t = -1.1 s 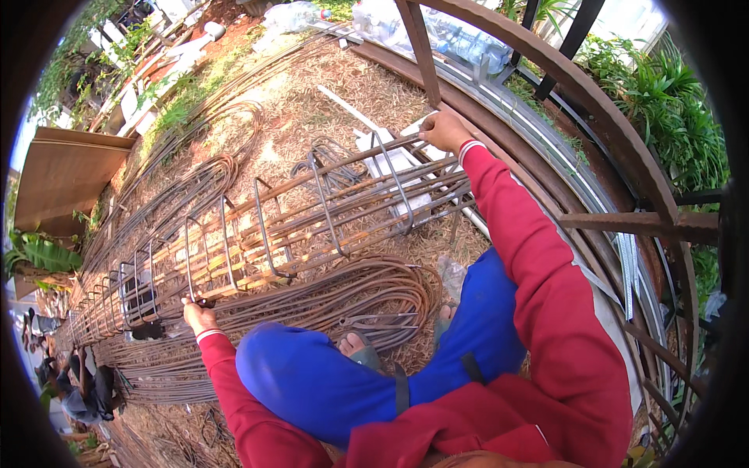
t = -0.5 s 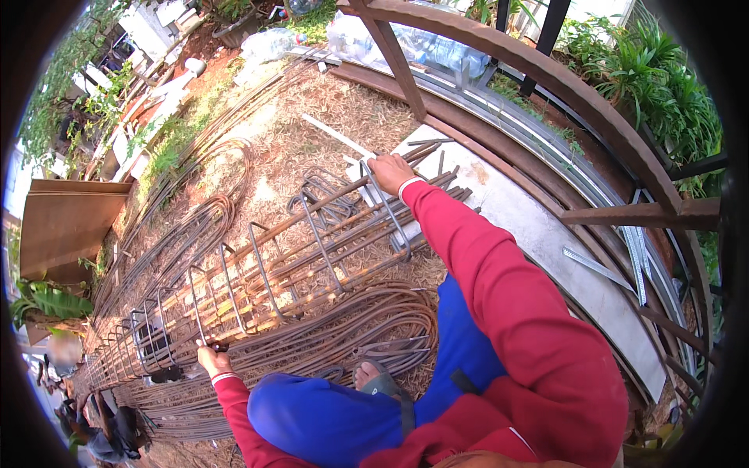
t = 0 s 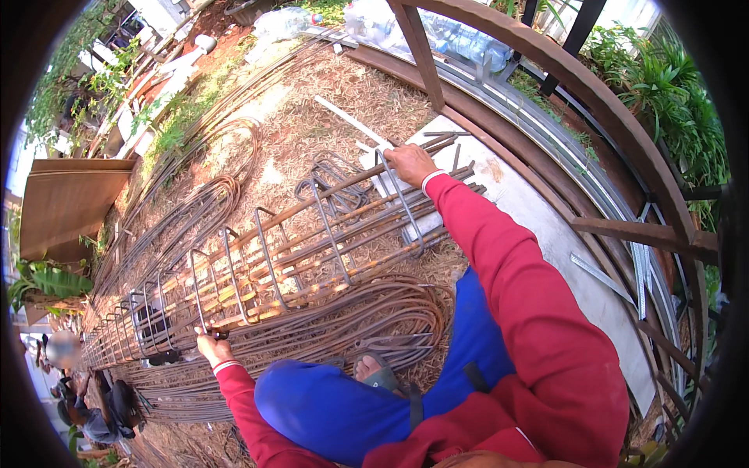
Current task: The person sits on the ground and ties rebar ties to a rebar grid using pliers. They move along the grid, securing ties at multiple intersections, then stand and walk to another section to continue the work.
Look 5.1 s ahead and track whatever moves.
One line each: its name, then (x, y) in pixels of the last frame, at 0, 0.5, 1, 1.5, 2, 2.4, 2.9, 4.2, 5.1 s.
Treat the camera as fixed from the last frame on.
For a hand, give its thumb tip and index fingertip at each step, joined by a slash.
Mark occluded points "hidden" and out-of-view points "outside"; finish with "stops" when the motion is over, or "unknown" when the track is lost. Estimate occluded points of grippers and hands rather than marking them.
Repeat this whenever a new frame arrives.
long rusty rebar cage: (260, 269) (245, 282) (246, 284) (245, 284) (242, 287) (235, 291) (256, 269) (267, 256) (257, 267)
left hand: (193, 326)/(203, 323) (196, 317)/(208, 317) (205, 312)/(211, 314) (205, 313)/(210, 314) (194, 310)/(208, 311) (208, 306)/(207, 309) (194, 313)/(206, 322) (185, 311)/(197, 317) (190, 320)/(198, 321)
right hand: (391, 163)/(392, 160) (405, 155)/(402, 145) (413, 150)/(406, 137) (426, 144)/(426, 136) (437, 142)/(441, 135) (358, 186)/(360, 178) (350, 288)/(358, 275) (401, 276)/(402, 265) (400, 159)/(401, 155)

